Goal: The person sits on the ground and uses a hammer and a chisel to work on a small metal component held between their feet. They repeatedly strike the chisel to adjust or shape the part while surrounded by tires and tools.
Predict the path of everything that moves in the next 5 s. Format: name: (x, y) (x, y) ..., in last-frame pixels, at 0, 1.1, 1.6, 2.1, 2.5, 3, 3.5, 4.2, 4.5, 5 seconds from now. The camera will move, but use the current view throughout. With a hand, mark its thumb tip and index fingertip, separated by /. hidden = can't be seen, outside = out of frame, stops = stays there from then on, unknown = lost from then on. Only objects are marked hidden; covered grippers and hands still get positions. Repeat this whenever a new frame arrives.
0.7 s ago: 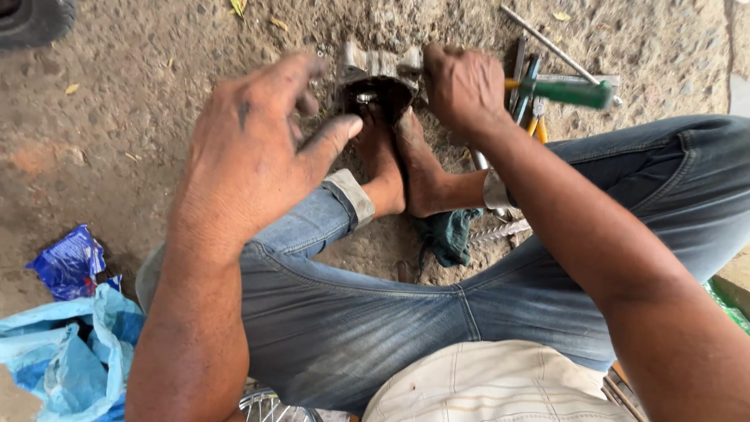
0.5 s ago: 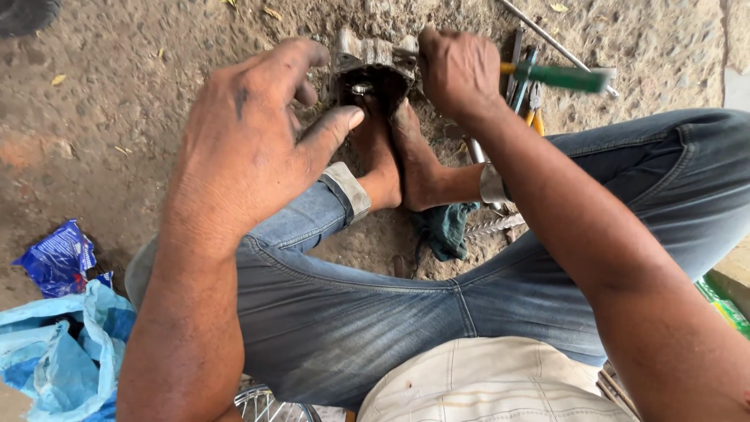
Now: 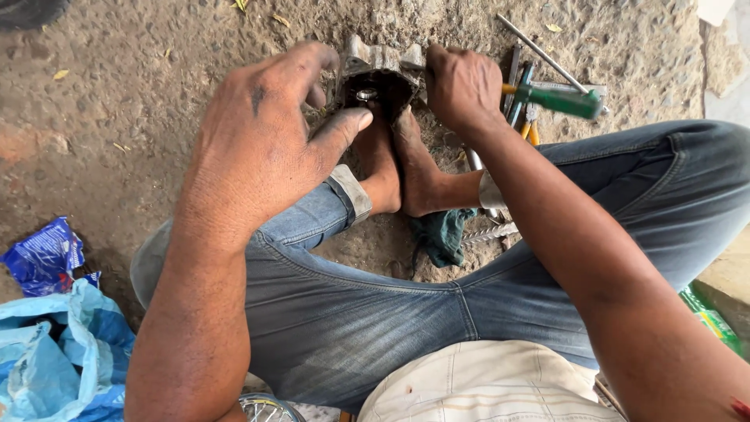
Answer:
green-handled screwdriver: (511, 89) (507, 89) (507, 114) (515, 101) (516, 113) (511, 112) (505, 104) (516, 111) (512, 109) (521, 119)
left hand: (365, 117)/(334, 55) (369, 124)/(337, 66) (361, 121)/(330, 65) (360, 122)/(331, 66) (372, 120)/(347, 61) (377, 119)/(352, 55) (376, 124)/(352, 60) (367, 114)/(346, 52) (373, 117)/(354, 51) (365, 115)/(346, 51)
right hand: (436, 56)/(444, 75) (444, 64)/(443, 81) (431, 86)/(445, 88) (433, 82)/(445, 81) (431, 84)/(444, 86) (432, 84)/(443, 84) (426, 80)/(438, 78) (440, 85)/(452, 84) (441, 74)/(452, 78) (444, 76)/(455, 80)

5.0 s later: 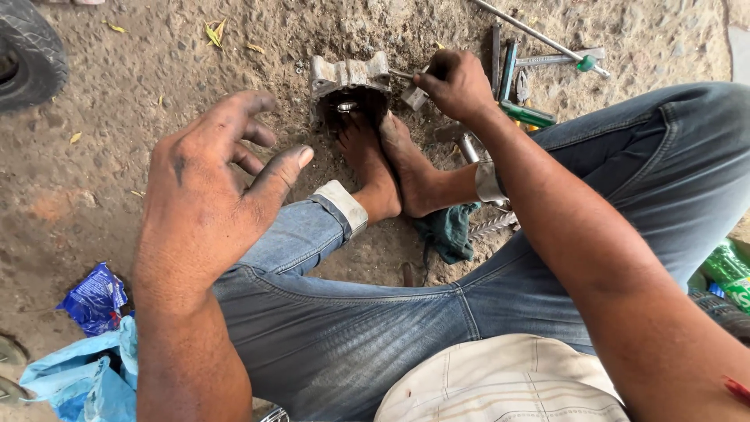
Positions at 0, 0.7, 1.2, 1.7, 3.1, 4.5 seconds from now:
green-handled screwdriver: (505, 108) (494, 90) (487, 82) (487, 85) (478, 97) (485, 95)
left hand: (304, 160)/(271, 101) (315, 165)/(282, 115) (309, 168)/(271, 121) (307, 186)/(267, 130) (303, 182)/(243, 119) (325, 183)/(273, 133)
right hand: (417, 77)/(430, 78) (402, 63)/(414, 61) (416, 61)/(411, 64) (416, 63)/(412, 71) (388, 62)/(399, 73) (403, 59)/(409, 77)

